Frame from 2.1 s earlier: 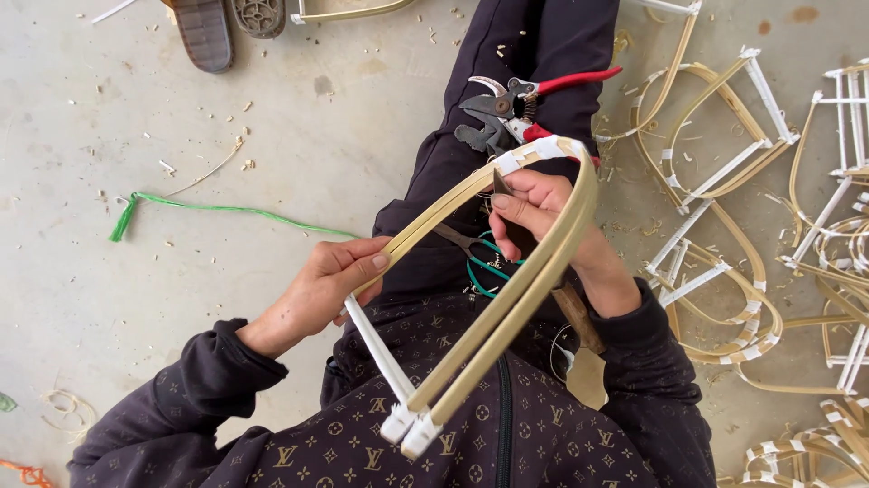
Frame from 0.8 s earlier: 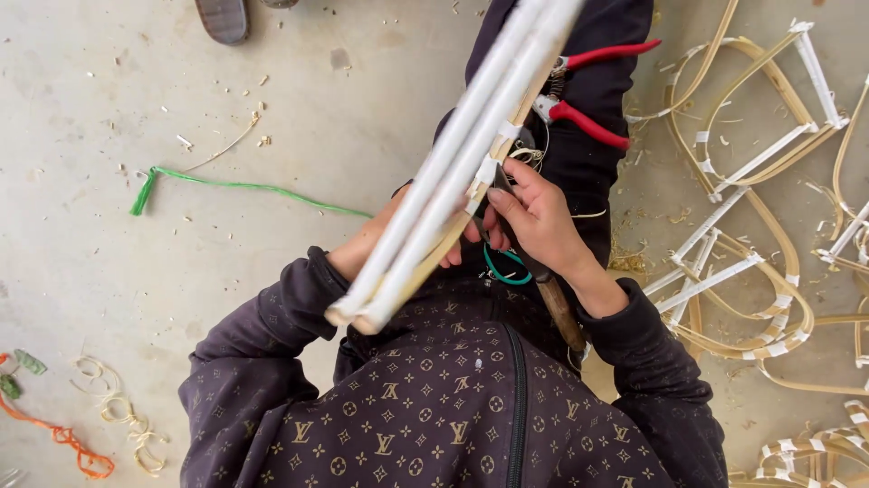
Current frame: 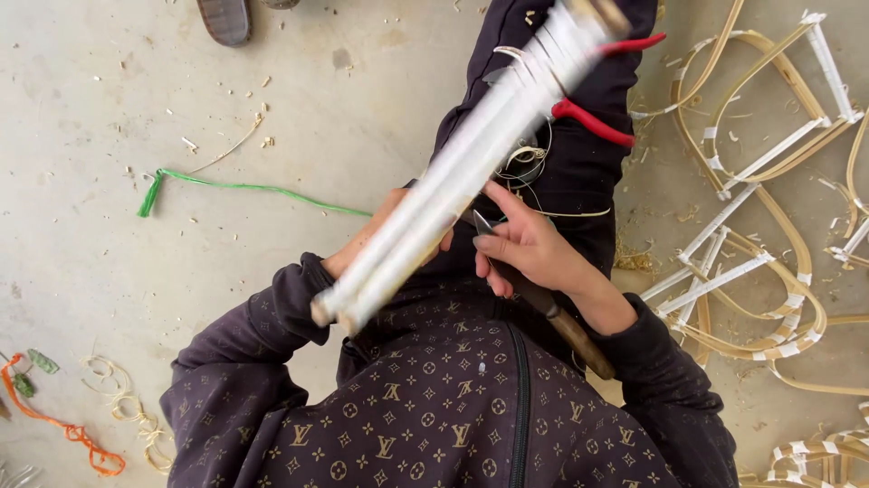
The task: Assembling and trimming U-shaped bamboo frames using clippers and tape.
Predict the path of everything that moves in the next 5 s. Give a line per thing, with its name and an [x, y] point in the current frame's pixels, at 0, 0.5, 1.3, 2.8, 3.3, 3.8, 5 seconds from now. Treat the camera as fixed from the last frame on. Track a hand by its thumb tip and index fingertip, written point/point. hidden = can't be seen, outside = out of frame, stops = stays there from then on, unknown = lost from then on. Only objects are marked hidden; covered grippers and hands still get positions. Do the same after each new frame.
U-shaped bamboo frame with white taped crossbar: [468, 169] [528, 159] [541, 151] [609, 314] [628, 292] [575, 306] [610, 313]
knife with wooden handle: [540, 298] [563, 279] [547, 283] [509, 295] [505, 293] [529, 293] [506, 299]
left hand: [440, 211]/[453, 216] [463, 222]/[476, 213] [443, 103]/[447, 98] [471, 203]/[497, 203] [467, 199]/[488, 198] [436, 224]/[458, 224] [451, 217]/[474, 221]
right hand: [481, 238]/[469, 211] [516, 191]/[497, 177] [528, 195]/[512, 155] [474, 259]/[476, 219] [471, 263]/[475, 215] [511, 239]/[513, 211] [475, 268]/[466, 218]

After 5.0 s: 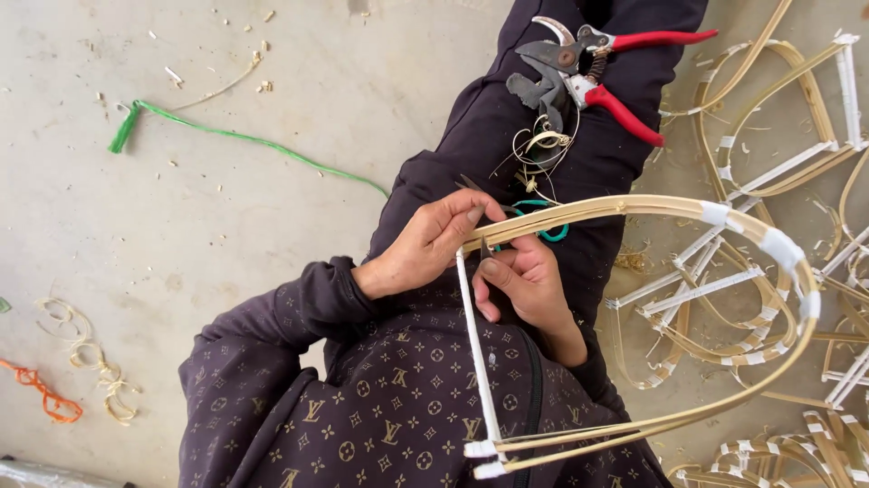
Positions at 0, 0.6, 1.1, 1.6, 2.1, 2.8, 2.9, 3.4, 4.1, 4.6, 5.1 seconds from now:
U-shaped bamboo frame with white taped crossbar: [629, 325] [610, 328] [621, 304] [644, 318] [603, 326] [592, 321] [604, 329] [530, 346] [519, 341] [505, 344] [471, 333]
knife with wooden handle: [519, 298] [524, 298] [543, 292] [516, 297] [529, 298] [541, 298] [532, 301] [528, 303] [528, 302] [536, 302] [538, 293]
left hand: [474, 208]/[496, 213] [464, 216]/[485, 223] [475, 216]/[497, 218] [488, 203]/[510, 207] [472, 230]/[492, 229] [485, 232]/[491, 248] [490, 234]/[498, 249] [443, 258]/[452, 269] [418, 260]/[434, 270] [411, 268]/[424, 278] [393, 266]/[408, 275]
right hand: [490, 263]/[485, 209] [497, 256]/[491, 234] [538, 255]/[546, 199] [495, 265]/[502, 220] [510, 252]/[506, 236] [527, 261]/[528, 229] [513, 264]/[517, 227] [520, 264]/[509, 241] [512, 260]/[511, 234] [525, 256]/[517, 246] [526, 249]/[510, 243]

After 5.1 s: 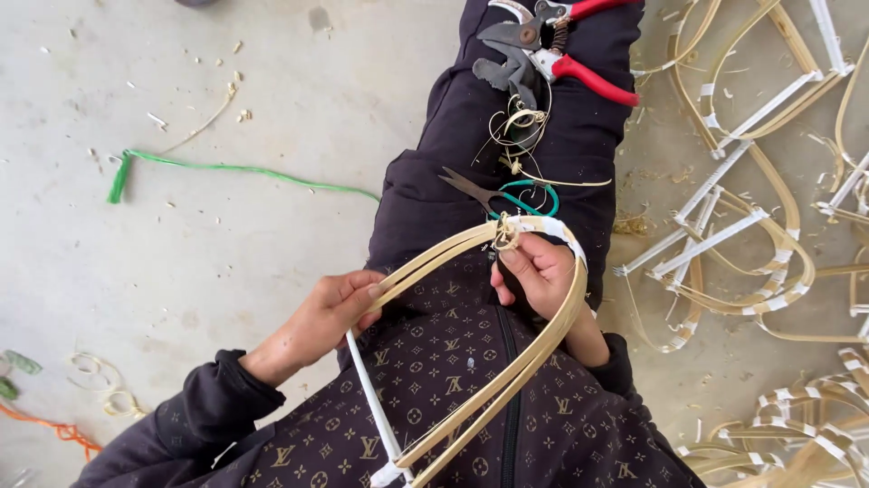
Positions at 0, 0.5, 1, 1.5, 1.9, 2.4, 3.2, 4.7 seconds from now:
U-shaped bamboo frame with white taped crossbar: [462, 342] [463, 282] [470, 203] [523, 134] [409, 130] outside [535, 249] [535, 245]
knife with wooden handle: [525, 294] [536, 302] [560, 286] [592, 235] [581, 227] [558, 250] [567, 262] [563, 280]
left hand: [377, 284]/[395, 290] [463, 243]/[479, 242] [463, 214]/[485, 208] [467, 200]/[491, 193] [481, 201]/[487, 160] [422, 65]/[427, 62] [469, 152]/[498, 167] [488, 179]/[511, 170]
right hand: [508, 252]/[492, 247] [493, 240]/[484, 234] [495, 234]/[501, 203] [566, 166]/[576, 98] [569, 154]/[531, 117] [552, 174]/[514, 172] [535, 178]/[513, 174] [525, 192]/[510, 160]

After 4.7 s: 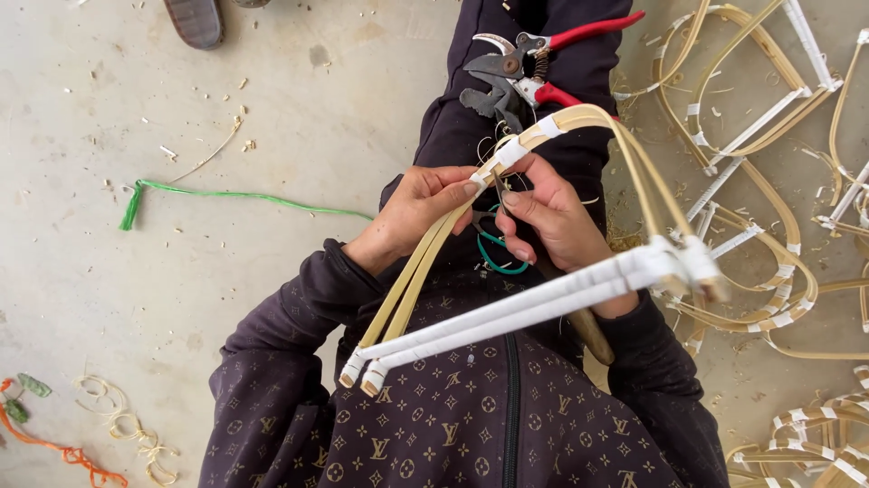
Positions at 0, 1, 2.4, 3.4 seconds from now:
U-shaped bamboo frame with white taped crossbar: [523, 244] [516, 262] [551, 134] outside
knife with wooden handle: [554, 278] [552, 276] [510, 300] [510, 300]
left hand: [475, 184]/[497, 175] [473, 177]/[496, 170] [433, 198]/[471, 187] outside
right hand: [510, 194]/[495, 165] [506, 198]/[490, 159] [572, 108]/[555, 100] [697, 140]/[719, 121]

